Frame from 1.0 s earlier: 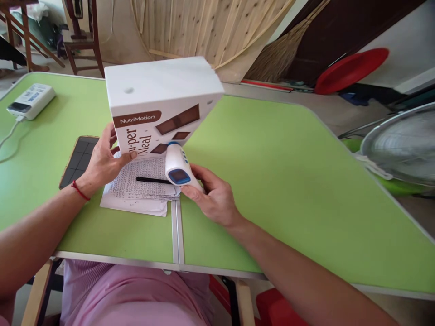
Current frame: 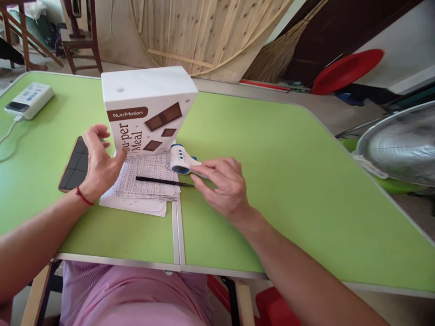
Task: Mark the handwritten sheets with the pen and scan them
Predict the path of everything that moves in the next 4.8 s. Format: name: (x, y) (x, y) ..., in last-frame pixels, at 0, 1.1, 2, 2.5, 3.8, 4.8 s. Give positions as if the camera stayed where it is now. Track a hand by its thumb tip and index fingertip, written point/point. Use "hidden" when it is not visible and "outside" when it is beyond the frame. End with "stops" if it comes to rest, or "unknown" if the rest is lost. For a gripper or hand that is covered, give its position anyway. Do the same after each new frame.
black pen: (164, 182) (221, 189) (213, 191) (213, 191) (216, 192) (220, 191)
right hand: (190, 173)/(185, 169) (184, 183)/(185, 185) (181, 185)/(183, 190) (181, 185)/(183, 190) (182, 185)/(185, 190) (185, 184)/(188, 189)

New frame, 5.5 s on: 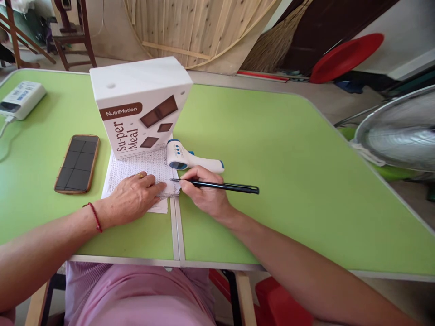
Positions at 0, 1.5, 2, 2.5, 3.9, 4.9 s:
white NutriMotion Super Meal box: (140, 108) (140, 108) (140, 106) (145, 109) (176, 139) (176, 139)
white and blue handheld scanner: (190, 159) (190, 159) (190, 159) (190, 159) (217, 178) (212, 174)
black pen: (215, 185) (246, 184) (164, 182) (161, 188) hidden hidden
left hand: (158, 197)/(160, 189) (147, 165)/(143, 170) (135, 150)/(116, 127) (134, 154)/(116, 128) (151, 173)/(141, 151) (156, 180)/(145, 152)
right hand: (181, 180)/(184, 185) (197, 176)/(193, 171) (178, 183)/(168, 178) (176, 190)/(164, 184) (201, 200)/(194, 189) (198, 206)/(188, 196)

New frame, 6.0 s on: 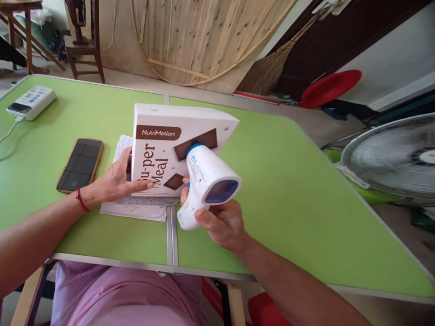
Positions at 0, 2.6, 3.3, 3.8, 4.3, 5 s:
white NutriMotion Super Meal box: (177, 149) hidden (148, 120) stops
white and blue handheld scanner: (205, 184) (189, 165) stops
black pen: hidden (165, 186) (170, 186) (233, 191) (210, 195) (208, 196)
right hand: (190, 211)/(184, 203) (189, 173)/(193, 163) (182, 186)/(178, 184) (187, 183)/(189, 182) (175, 189)/(177, 193) (175, 190)/(176, 195)

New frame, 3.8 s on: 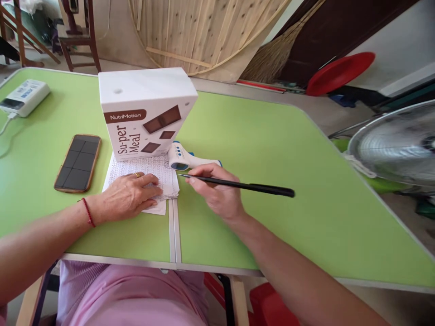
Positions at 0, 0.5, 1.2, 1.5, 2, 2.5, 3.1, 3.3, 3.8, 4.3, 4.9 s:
black pen: (237, 185) (212, 190) (210, 190) (210, 190) (210, 190) (211, 190) (212, 190) (214, 189) (215, 190) (217, 189) (213, 189)
right hand: (189, 178)/(190, 177) (177, 185)/(178, 189) (176, 186)/(178, 191) (176, 186)/(178, 190) (176, 185)/(178, 191) (178, 185)/(180, 190) (178, 185)/(181, 191) (179, 184)/(181, 190) (181, 184)/(183, 190) (182, 184)/(184, 190) (179, 184)/(181, 189)

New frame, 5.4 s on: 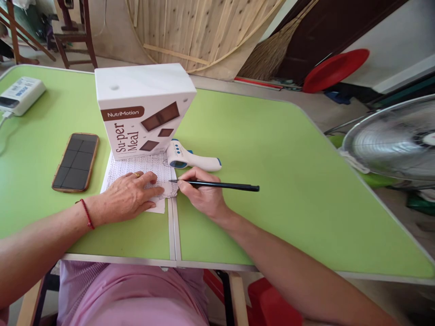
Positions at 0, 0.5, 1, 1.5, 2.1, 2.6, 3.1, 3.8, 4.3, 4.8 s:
white NutriMotion Super Meal box: (143, 110) (143, 110) (143, 110) (143, 110) (150, 113) (149, 119) (167, 140) stops
white and blue handheld scanner: (189, 158) (189, 158) (189, 158) (189, 158) (186, 158) (221, 151) (213, 180) (181, 199) stops
black pen: (215, 185) (244, 179) (179, 167) (159, 187) stops
left hand: (153, 201)/(161, 192) (150, 196)/(153, 191) (136, 173)/(131, 178) (121, 144)/(97, 133) (139, 158)/(119, 128) (137, 146)/(126, 134) (151, 165)/(139, 148) (152, 174)/(140, 148) stops
right hand: (180, 181)/(181, 186) (194, 177)/(190, 173) (181, 184)/(179, 179) (175, 189)/(167, 186) (188, 170)/(183, 159) (196, 175)/(204, 153) (193, 208)/(189, 190) (166, 221)/(172, 212) (166, 227)/(173, 215) (169, 221)/(175, 215)

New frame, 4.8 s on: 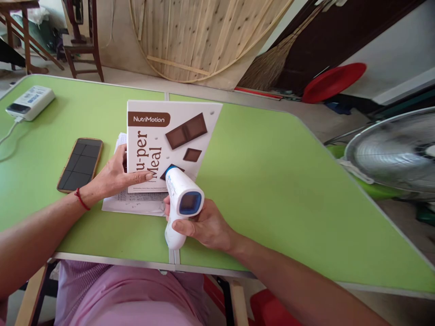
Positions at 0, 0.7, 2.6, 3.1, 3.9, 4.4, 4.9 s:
white NutriMotion Super Meal box: (170, 145) (169, 145) (149, 122) (146, 120) stops
white and blue handheld scanner: (181, 202) (183, 201) (185, 167) stops
black pen: (161, 191) (161, 191) (161, 191) (164, 173) (236, 191) (210, 190) (207, 190)
left hand: (154, 176)/(142, 152) (156, 176)/(146, 153) (125, 149)/(112, 127) (137, 171)/(144, 162) (151, 203)/(158, 189) (152, 204)/(163, 189) (152, 203)/(162, 189)
right hand: (170, 224)/(175, 219) (170, 221)/(177, 217) (191, 174)/(185, 163) (182, 180)/(181, 181) (187, 186)/(192, 186) (177, 186)/(178, 189) (175, 186)/(176, 189)

